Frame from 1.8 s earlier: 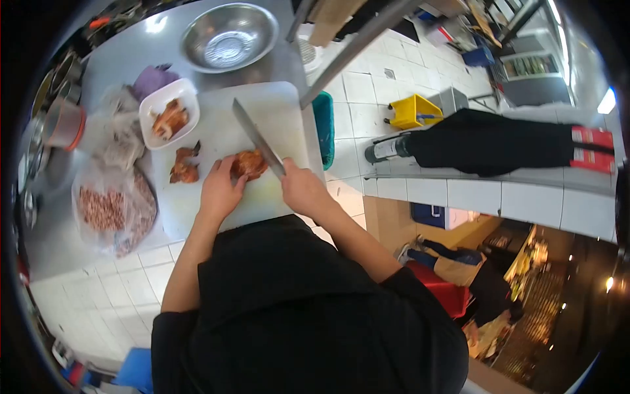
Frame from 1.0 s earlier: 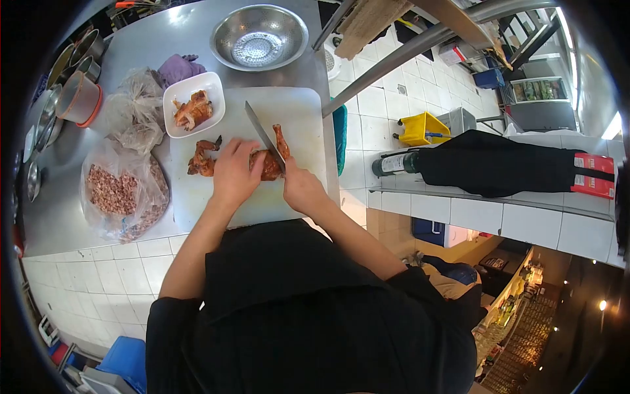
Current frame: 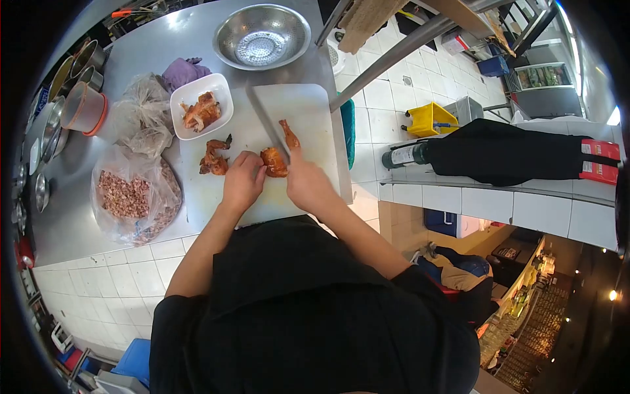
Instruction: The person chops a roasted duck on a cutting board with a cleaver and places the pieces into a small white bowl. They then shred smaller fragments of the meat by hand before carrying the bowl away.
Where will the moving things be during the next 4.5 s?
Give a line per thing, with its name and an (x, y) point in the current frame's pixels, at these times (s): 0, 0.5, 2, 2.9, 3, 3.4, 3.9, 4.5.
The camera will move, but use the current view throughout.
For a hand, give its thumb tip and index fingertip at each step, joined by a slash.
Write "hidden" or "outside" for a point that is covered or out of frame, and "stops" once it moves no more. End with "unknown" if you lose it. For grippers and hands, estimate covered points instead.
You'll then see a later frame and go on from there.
steel cleaver: (270, 128) (280, 162) (278, 140) (273, 140) (273, 140) (283, 129) (274, 143) (269, 133)
left hand: (262, 169)/(259, 164) (323, 90)/(332, 47) (271, 169)/(274, 163) (275, 176)/(276, 172) (275, 175)/(276, 171) (277, 176)/(277, 170) (263, 149)/(261, 147) (339, 129)/(359, 111)
right hand: (291, 172)/(295, 162) (290, 176)/(290, 167) (294, 169)/(296, 161) (292, 174)/(297, 166) (292, 172)/(297, 164) (303, 167)/(308, 158) (297, 181)/(298, 175) (294, 179)/(297, 162)

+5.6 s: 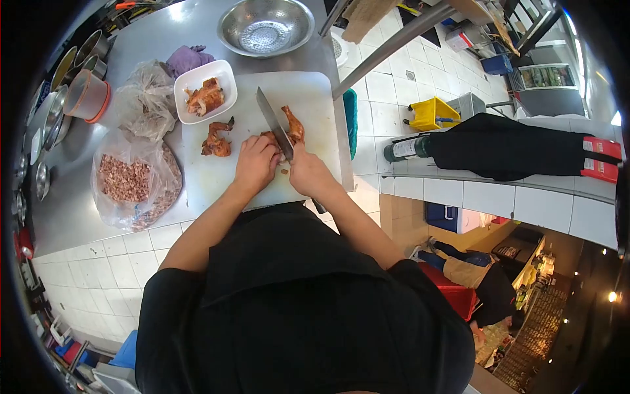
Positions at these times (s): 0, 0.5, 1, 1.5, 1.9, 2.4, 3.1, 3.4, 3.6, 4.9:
steel cleaver: (277, 128) (287, 114) (287, 135) (284, 128) (316, 130) (306, 142) (275, 141) (270, 138) (274, 139) (274, 156)
left hand: (277, 159)/(278, 152) (275, 157)/(273, 151) (268, 161)/(269, 156) (255, 146)/(253, 143) (270, 150)/(265, 128) (256, 149)/(252, 136) (262, 151)/(267, 143) (256, 132)/(260, 123) (262, 97)/(264, 90) (314, 84)/(324, 68)
right hand: (290, 167)/(297, 156) (304, 154)/(311, 148) (307, 172)/(311, 166) (301, 168)/(308, 162) (327, 167)/(333, 166) (324, 180)/(328, 178) (293, 183)/(294, 177) (284, 187)/(287, 182) stops

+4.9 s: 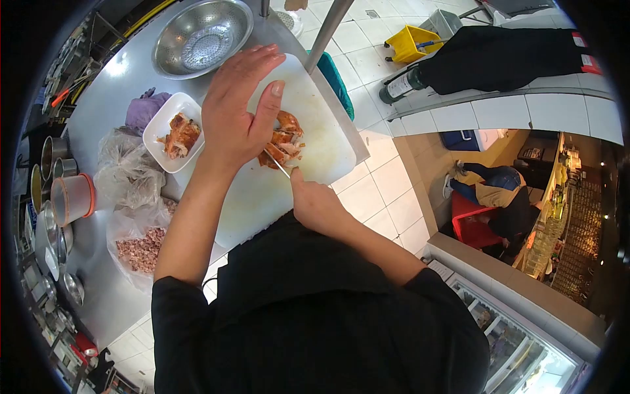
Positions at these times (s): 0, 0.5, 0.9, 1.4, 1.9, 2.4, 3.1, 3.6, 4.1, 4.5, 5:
steel cleaver: (276, 163) (278, 166) (276, 142) (342, 138) (308, 172) (243, 160) (294, 118) (311, 124) (310, 122) (302, 133) (320, 137)
roasted duck leg: (282, 141) (282, 141) (278, 143) (286, 132) (281, 129) (198, 122) (187, 122) (184, 132) stops
roasted duck wing: (210, 171) (210, 171) (210, 171) (210, 171) (210, 171) (210, 171) (210, 171) (210, 171) (257, 136) (260, 133) (257, 116)
left hand: (278, 82)/(280, 58) (315, 102)/(327, 70) (262, 167)/(264, 156) (292, 149)/(282, 117) (300, 145)/(290, 122) (213, 124)/(196, 99) (200, 125)/(194, 107) (207, 194)/(193, 182) (258, 155)/(246, 140) (261, 152)/(246, 137) (244, 123)/(232, 100)
right hand: (301, 192)/(300, 180) (301, 193)/(299, 179) (304, 182)/(309, 173) (356, 170)/(355, 170) (327, 191)/(327, 190) (266, 176)/(261, 173) (325, 150)/(319, 150) (339, 153)/(339, 153) (342, 149)/(346, 145) (335, 160)/(339, 154) (357, 161)/(359, 154)

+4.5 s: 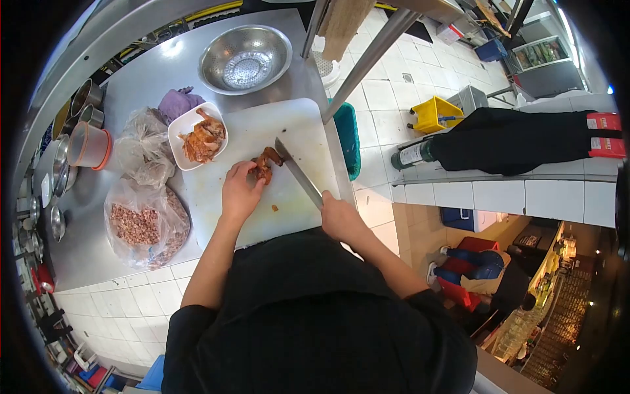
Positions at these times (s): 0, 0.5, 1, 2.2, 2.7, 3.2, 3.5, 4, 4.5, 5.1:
steel cleaver: (300, 175) (314, 183) (319, 183) (293, 156) (288, 153) (302, 136) (301, 163) (294, 172) (283, 163) (291, 176)
roasted duck wing: (266, 164) (268, 149) (267, 150) (268, 150) (267, 150) (264, 151) (264, 154) (259, 151) (263, 151) (236, 149)
left hand: (262, 180)/(253, 163) (255, 150)/(252, 127) (251, 155)/(278, 125) (270, 160)/(261, 134) (271, 159)/(263, 135) (265, 163)/(260, 135) (257, 160)/(259, 130) (262, 159)/(261, 153) (256, 148)/(255, 138) (283, 113)/(283, 93)
right hand: (322, 207)/(327, 203) (340, 213)/(344, 208) (348, 211)/(352, 207) (319, 189)/(320, 186) (312, 184)/(310, 176) (323, 168)/(325, 161) (330, 195)/(333, 190) (329, 202)/(328, 198) (313, 196)/(313, 191) (312, 197)/(311, 193)

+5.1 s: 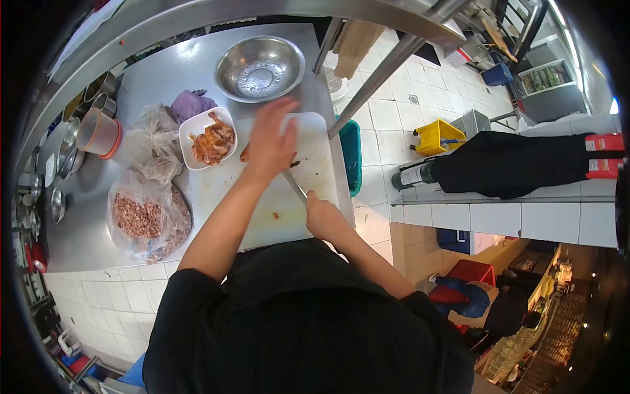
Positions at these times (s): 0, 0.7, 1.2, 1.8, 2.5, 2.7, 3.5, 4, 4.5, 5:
steel cleaver: (294, 186) (312, 192) (294, 198) (252, 162) (319, 183) (328, 181) (283, 176) stops
roasted duck wing: (246, 154) (276, 152) (263, 149) (203, 128) stops
small duck meat fragment: (290, 143) (290, 143) (290, 143) (290, 143) (290, 143) (290, 143) (290, 140) (266, 141) (295, 188) (285, 184)
left hand: (294, 124)/(295, 105) (287, 162)/(283, 143) (277, 158)/(276, 149) (205, 116)/(206, 114) (187, 93)/(188, 85) (199, 90)/(198, 83) (171, 108)/(173, 109) (231, 185)/(229, 176) (302, 189)/(301, 181) (289, 187)/(285, 179)
right hand: (313, 207)/(313, 203) (323, 223)/(326, 222) (309, 219)/(307, 215) (275, 187)/(271, 180) (334, 215)/(337, 216) (339, 218)/(343, 217) (285, 151)/(294, 144) (271, 148)/(277, 141) (307, 189)/(305, 181) (293, 183)/(289, 181)

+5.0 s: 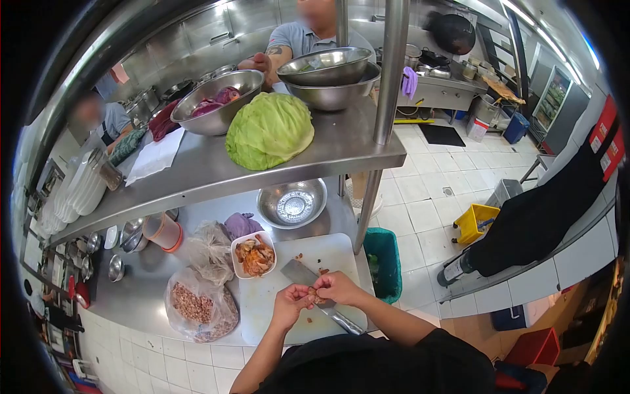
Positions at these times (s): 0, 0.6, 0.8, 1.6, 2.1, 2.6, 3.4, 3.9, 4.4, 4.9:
small white square bowl: (254, 255) (254, 255) (254, 255) (254, 255) (254, 255) (254, 255) (254, 255) (251, 255) (259, 269) (227, 351)
roasted duck leg: (257, 259) (257, 259) (257, 259) (257, 259) (257, 259) (257, 259) (257, 259) (255, 259) (261, 275) (229, 358)
roasted duck wing: (248, 247) (248, 247) (248, 247) (248, 247) (248, 247) (248, 247) (248, 247) (244, 247) (252, 260) (218, 343)
small duck meat fragment: (314, 295) (317, 290) (319, 291) (319, 278) (326, 279) stops
brown towel: (360, 185) (360, 185) (360, 185) (360, 185) (360, 185) (350, 209) (325, 206) stops
left hand: (313, 296)/(310, 290) (314, 290)/(311, 285) (317, 291)/(316, 286) (326, 285)/(321, 278) (280, 290)/(282, 291) (347, 191)/(336, 181) (340, 267)/(341, 258) (240, 274)/(244, 274) (240, 286)/(246, 282) (208, 364)/(215, 358)
right hand: (316, 293)/(314, 292) (323, 288)/(320, 285) (324, 291)/(322, 286) outside (382, 130)/(378, 123) (363, 189)/(359, 182) (367, 230)/(381, 212) (395, 347)/(395, 350) (364, 377)/(363, 379) (325, 387)/(327, 385)

